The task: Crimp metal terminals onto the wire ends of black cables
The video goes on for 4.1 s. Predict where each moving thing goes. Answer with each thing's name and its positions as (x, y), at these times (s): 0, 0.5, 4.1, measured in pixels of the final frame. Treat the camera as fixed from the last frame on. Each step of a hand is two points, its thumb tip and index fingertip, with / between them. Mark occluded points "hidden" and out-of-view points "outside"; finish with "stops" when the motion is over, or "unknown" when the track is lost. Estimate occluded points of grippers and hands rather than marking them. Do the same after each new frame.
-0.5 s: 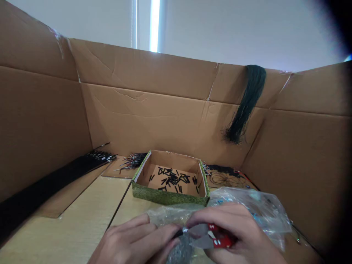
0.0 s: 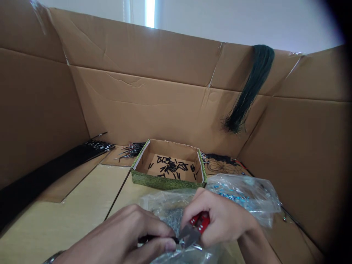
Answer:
black cable with exposed wire ends: (162, 239) (156, 239) (178, 256)
left hand: (159, 251)/(167, 238) (162, 241)/(162, 240) unknown
right hand: (197, 247)/(185, 244) (193, 250)/(182, 247) (190, 260)/(201, 262)

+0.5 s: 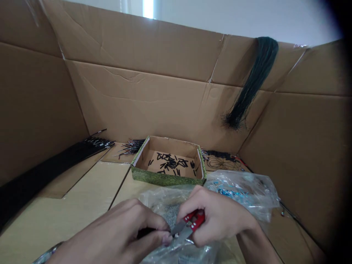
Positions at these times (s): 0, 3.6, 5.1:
red-handled snips: (190, 224) hidden (189, 193)
black cable with exposed wire ends: (157, 234) (178, 250) (156, 189)
right hand: (193, 244)/(182, 241) (190, 254)/(201, 256) (172, 183)/(175, 194)

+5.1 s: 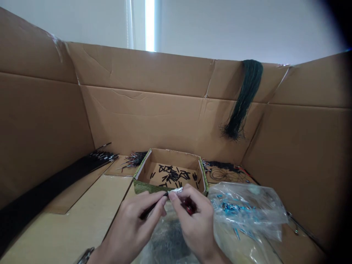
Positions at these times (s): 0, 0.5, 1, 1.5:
red-handled snips: (189, 206) (179, 207) (201, 209) (189, 202)
black cable with exposed wire ends: (157, 202) (157, 201) (165, 216) (168, 219)
left hand: (165, 205)/(169, 210) (161, 202)/(168, 202) (167, 218)/(172, 223) (165, 225)/(174, 224)
right hand: (172, 196)/(175, 208) (174, 205)/(170, 207) (186, 217)/(176, 206) (171, 210)/(174, 214)

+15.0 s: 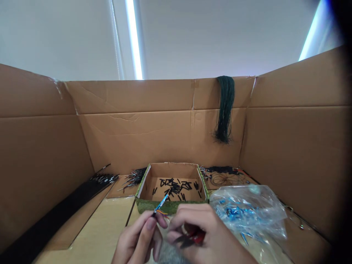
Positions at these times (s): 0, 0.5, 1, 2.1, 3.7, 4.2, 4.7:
red-handled snips: (191, 237) (206, 228) (204, 230) (197, 220) (197, 232) stops
right hand: (169, 239)/(170, 244) (181, 223)/(181, 230) (184, 229)/(186, 232) (181, 220)/(169, 204) (178, 231)/(170, 246) (176, 229)/(171, 240) (176, 227)/(177, 248)

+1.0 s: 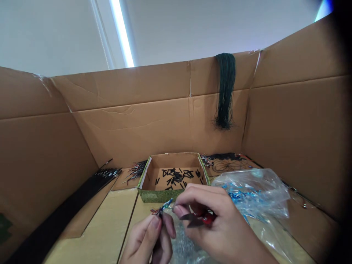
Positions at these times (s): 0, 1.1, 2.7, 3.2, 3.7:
red-handled snips: (200, 219) (192, 209) (193, 221) stops
right hand: (179, 218)/(180, 222) (176, 210)/(163, 195) (172, 221)/(165, 236) (171, 219)/(166, 230) (172, 217)/(173, 237)

